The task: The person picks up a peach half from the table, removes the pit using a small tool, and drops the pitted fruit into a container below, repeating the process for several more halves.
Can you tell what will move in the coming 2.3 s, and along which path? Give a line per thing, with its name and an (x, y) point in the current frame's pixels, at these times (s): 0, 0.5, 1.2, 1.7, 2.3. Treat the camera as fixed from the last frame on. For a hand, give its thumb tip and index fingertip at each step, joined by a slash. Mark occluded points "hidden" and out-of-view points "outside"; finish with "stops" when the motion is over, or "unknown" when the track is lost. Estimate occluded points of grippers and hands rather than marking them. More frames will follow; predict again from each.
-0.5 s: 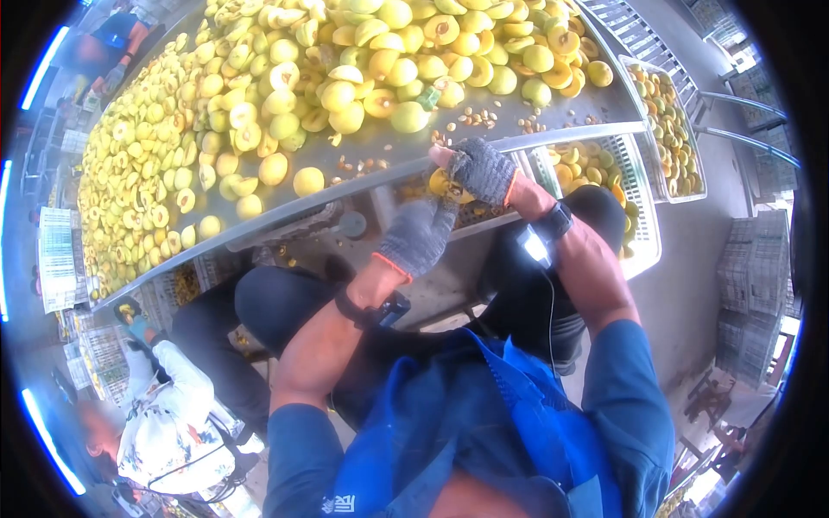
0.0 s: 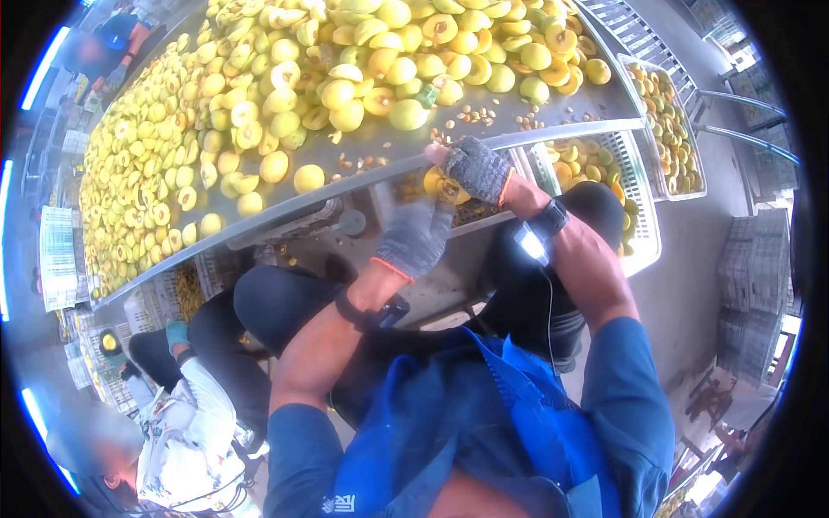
yellow peach half: (447, 186) (435, 174) (433, 167) (435, 170) (438, 181)
small metal pitting tool: (440, 197) (439, 199) (436, 179) (430, 186) (424, 193)
left hand: (452, 199)/(443, 211) (438, 193)/(445, 204) (440, 195)/(438, 191) (430, 199)/(422, 191) (416, 207)/(408, 194)
right hand: (428, 152)/(441, 167) (430, 143)/(434, 165) (444, 134)/(436, 152) (432, 146)/(431, 152) (435, 173)/(430, 155)

